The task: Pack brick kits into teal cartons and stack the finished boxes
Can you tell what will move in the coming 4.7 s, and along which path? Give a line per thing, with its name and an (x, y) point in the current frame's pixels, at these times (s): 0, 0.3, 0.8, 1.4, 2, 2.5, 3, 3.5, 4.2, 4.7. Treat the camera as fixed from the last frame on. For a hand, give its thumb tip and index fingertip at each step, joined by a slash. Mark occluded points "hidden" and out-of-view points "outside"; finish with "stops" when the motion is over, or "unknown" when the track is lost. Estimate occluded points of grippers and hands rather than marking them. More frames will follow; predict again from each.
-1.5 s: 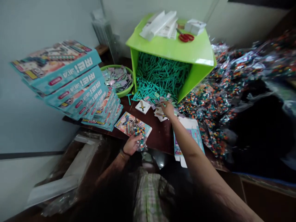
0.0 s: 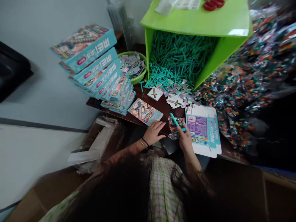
teal printed carton: (145, 112) (145, 110) (147, 109) (159, 112) (160, 109) (160, 108) (157, 108) (156, 107) (154, 111) (152, 114)
clear bag of colored bricks: (176, 125) (171, 127) (161, 122) (166, 119) (164, 115) (162, 115) hidden hidden hidden hidden
teal T-shaped tool: (176, 122) (171, 125) (159, 119) (169, 113) (167, 109) hidden hidden hidden hidden hidden
left hand: (164, 134)/(165, 124) (151, 119)/(153, 114) (140, 110)/(142, 109) (161, 120)/(162, 116) (158, 108)/(159, 110) (156, 105)/(156, 110) (152, 102)/(153, 106) (152, 106)/(151, 106) (143, 106)/(147, 101) (152, 110)/(152, 107)
right hand: (176, 126)/(177, 120) (173, 127)/(173, 120) (161, 121)/(160, 114) (164, 114)/(166, 106) (164, 115)/(163, 112) (169, 113)/(165, 109) (157, 114)/(154, 112) (159, 110)/(170, 97) (164, 107)/(161, 103) (157, 112)/(151, 108)

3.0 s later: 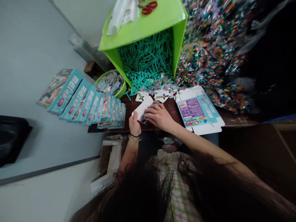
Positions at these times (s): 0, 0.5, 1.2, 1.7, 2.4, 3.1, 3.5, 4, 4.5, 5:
teal printed carton: (144, 110) (144, 109) (144, 114) (145, 117) (147, 117) (146, 118) (150, 111) (164, 118) (51, 73) (65, 80)
left hand: (135, 108)/(140, 110) (137, 111)/(138, 110) (129, 114)/(133, 108) (139, 114)/(139, 111) (136, 120)/(138, 117) (138, 122)/(138, 117) (147, 122)/(142, 118) (155, 129)/(149, 121) outside outside
right hand: (145, 116)/(143, 115) (146, 111)/(150, 96) (148, 107)/(146, 104) (143, 114)/(138, 112) (147, 116)/(141, 114) (147, 117)/(139, 117) (152, 119)/(155, 103) (168, 113)/(170, 112) (165, 121)/(164, 119) (174, 125)/(173, 122)

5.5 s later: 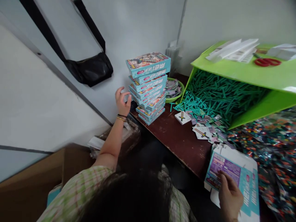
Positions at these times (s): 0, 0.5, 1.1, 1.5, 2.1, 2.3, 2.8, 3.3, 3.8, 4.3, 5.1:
teal printed carton: (234, 178) (234, 178) (234, 178) (234, 178) (225, 172) (226, 171) (200, 144) (166, 150) (161, 150) (159, 152) (169, 130)
left hand: (130, 93)/(130, 92) (145, 110)/(140, 103) (146, 122)/(144, 115) (155, 129)/(151, 122) (199, 170)/(202, 162) (206, 173)/(208, 171) (195, 144)/(195, 137) (165, 136)/(166, 132) (160, 136)/(164, 131) (157, 133)/(159, 129) (155, 117)/(157, 117)
right hand: (220, 173)/(218, 172) (223, 175)/(220, 173) (222, 175)/(220, 173) (224, 176)/(222, 174) (231, 190)/(249, 200) (234, 193)/(244, 197) (202, 156)/(212, 153) (182, 147)/(177, 143) (170, 139)/(170, 136) (163, 138)/(162, 137) (169, 143)/(173, 135)

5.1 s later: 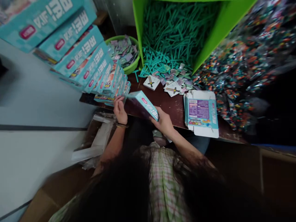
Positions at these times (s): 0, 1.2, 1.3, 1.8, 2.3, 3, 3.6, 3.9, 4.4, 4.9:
teal printed carton: (143, 106) (145, 99) (143, 99) (147, 98) (151, 96) (158, 101) (150, 100) stops
white leaflet with sword picture: (173, 89) (171, 90) (157, 96) hidden hidden hidden hidden hidden hidden hidden
clear bag of colored bricks: hidden hidden hidden hidden hidden (221, 83) (165, 109) (166, 110) (151, 104) (149, 107)
black studded plate: hidden hidden hidden hidden hidden hidden hidden (229, 103) (145, 97) (144, 101)
left hand: (120, 101)/(124, 98) (139, 94)/(140, 98) (141, 93)/(141, 98) (141, 97)/(141, 98) (145, 97)/(146, 95) (174, 115)/(173, 110) (171, 104)/(167, 105) (169, 102)/(168, 104) (150, 102)/(149, 102) (150, 104)/(149, 103)
right hand: (148, 119)/(148, 108) (177, 87)/(173, 89) (162, 97)/(158, 97) (183, 88)/(181, 90) (164, 91)/(160, 86) (221, 84)/(217, 80) (269, 81)/(272, 78) (227, 103)/(230, 89) (163, 81)/(160, 82) (169, 64)/(165, 62)

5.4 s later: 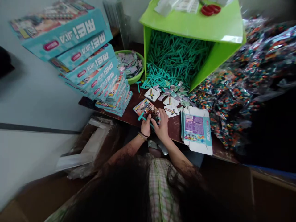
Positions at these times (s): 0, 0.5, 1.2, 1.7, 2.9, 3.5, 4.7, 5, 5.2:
teal printed carton: (144, 109) (144, 109) (150, 112) (154, 110) hidden hidden (157, 106) (157, 111) (159, 123)
clear bag of colored bricks: (154, 113) (167, 117) (163, 125) (171, 119) (171, 111) (164, 105) (156, 112) hidden hidden
black studded plate: (150, 110) (165, 114) (161, 119) (169, 114) (168, 106) (166, 97) hidden hidden hidden
teal T-shaped tool: (143, 117) (158, 116) (160, 126) (167, 121) hidden hidden hidden hidden hidden
left hand: (150, 113)/(151, 112) (166, 120)/(164, 114) (148, 111)/(150, 110) (154, 113)/(155, 109) unknown
right hand: (152, 118)/(155, 110) (166, 122)/(168, 114) (167, 128)/(162, 119) (176, 122)/(173, 115) (176, 106)/(173, 104) (171, 103)/(166, 100) (162, 112)/(160, 108) (158, 114)/(156, 108) (161, 112)/(160, 111)

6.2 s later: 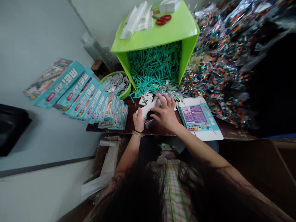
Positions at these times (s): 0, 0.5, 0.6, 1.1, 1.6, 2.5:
teal printed carton: (151, 113) (150, 118) (151, 117) (153, 118) (153, 122) (153, 122)
left hand: (139, 105)/(146, 110) (141, 106)/(146, 113) (141, 108)/(146, 112) (144, 115)/(145, 112) (149, 118)/(150, 114) (149, 127)/(147, 117)
right hand: (151, 114)/(151, 111) (149, 119)/(148, 121) (151, 114)/(148, 112) (159, 113)/(154, 108) (156, 111)/(152, 114) (156, 119)/(151, 116)

